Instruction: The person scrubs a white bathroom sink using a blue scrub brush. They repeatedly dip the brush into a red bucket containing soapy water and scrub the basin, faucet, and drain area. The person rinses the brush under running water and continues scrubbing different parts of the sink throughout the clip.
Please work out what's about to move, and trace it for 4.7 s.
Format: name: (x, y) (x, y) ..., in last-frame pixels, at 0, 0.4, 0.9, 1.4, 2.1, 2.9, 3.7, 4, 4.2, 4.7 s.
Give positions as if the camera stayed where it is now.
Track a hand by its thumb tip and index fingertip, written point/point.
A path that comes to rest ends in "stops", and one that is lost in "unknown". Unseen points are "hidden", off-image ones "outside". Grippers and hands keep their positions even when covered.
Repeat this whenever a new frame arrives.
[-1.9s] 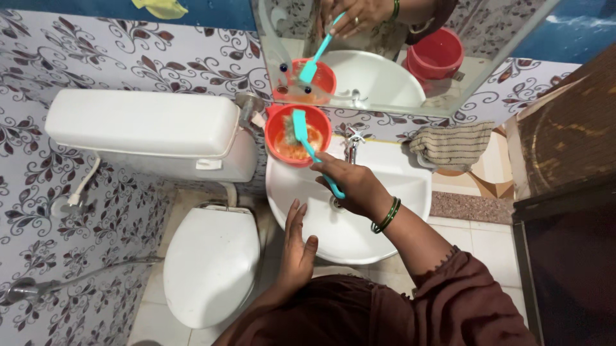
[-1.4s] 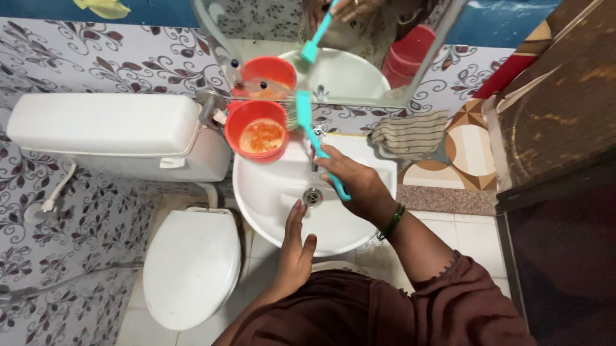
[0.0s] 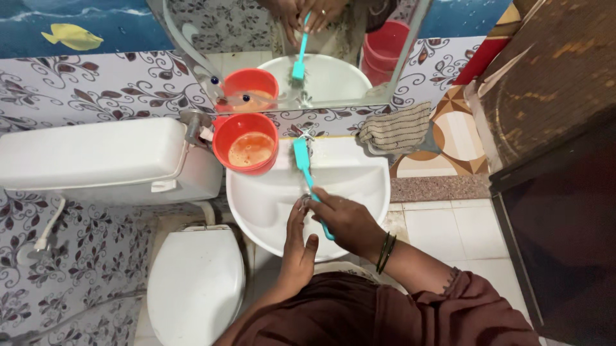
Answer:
turquoise scrub brush: (310, 183) (305, 184) (310, 178) (339, 166) (339, 191) (295, 166) (300, 196) (328, 204) (353, 186) (357, 170)
left hand: (316, 232)/(304, 204) (304, 229)/(296, 203) (308, 229)/(300, 204) (344, 236)/(327, 209) (336, 231)/(316, 207) (286, 234)/(275, 208) (296, 235)/(286, 210) (321, 239)/(309, 213) (335, 239)/(321, 213) (344, 237)/(328, 210)
right hand: (320, 217)/(311, 201) (312, 217)/(302, 199) (320, 211)/(308, 197) (346, 193)/(336, 180) (347, 210)/(340, 198) (295, 193)/(291, 181) (313, 227)/(301, 213) (345, 233)/(330, 218) (361, 215)/(355, 200) (366, 199)/(355, 182)

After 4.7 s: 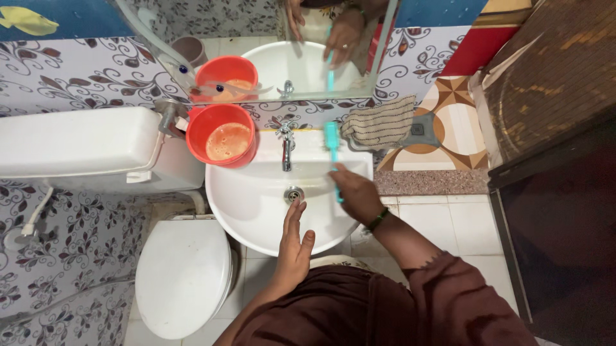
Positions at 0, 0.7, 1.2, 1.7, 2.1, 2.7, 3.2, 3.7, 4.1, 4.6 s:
turquoise scrub brush: (334, 160) (325, 200) (259, 206) (327, 199) (327, 185) (323, 178) (322, 187) (289, 198) (326, 199) (271, 220)
left hand: (312, 229)/(299, 201) (280, 224)/(277, 198) (264, 228)/(265, 202) (290, 228)/(283, 209) (313, 232)/(300, 213) (329, 238)/(312, 220) (316, 242)/(301, 224) (293, 241)/(283, 223) (291, 238)/(282, 221) (277, 241)/(270, 218)
right hand: (343, 190)/(331, 173) (332, 224)/(320, 206) (275, 224)/(262, 210) (333, 219)/(322, 211) (336, 201)/(329, 203) (338, 192)/(331, 195) (335, 191)/(323, 194) (305, 210)/(293, 209) (333, 223)/(324, 212) (282, 226)/(275, 220)

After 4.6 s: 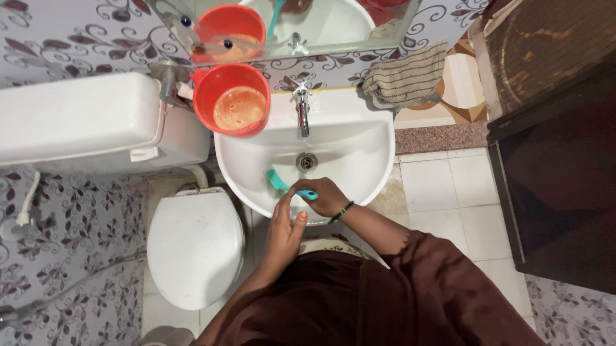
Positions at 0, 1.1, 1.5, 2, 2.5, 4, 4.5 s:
turquoise scrub brush: (289, 189) (326, 202) (314, 198) (298, 198) (276, 189) (351, 163) (275, 183)
left hand: (304, 211)/(291, 188) (326, 212)/(303, 192) (325, 214)/(301, 195) (312, 217)/(291, 198) (282, 216)/(270, 191) (288, 203)/(290, 182) (278, 205)/(280, 183)
right hand: (301, 195)/(292, 189) (334, 204)/(334, 202) (322, 202)/(321, 198) (310, 204)/(308, 198) (280, 207)/(279, 197) (340, 189)/(338, 175) (283, 201)/(281, 189)

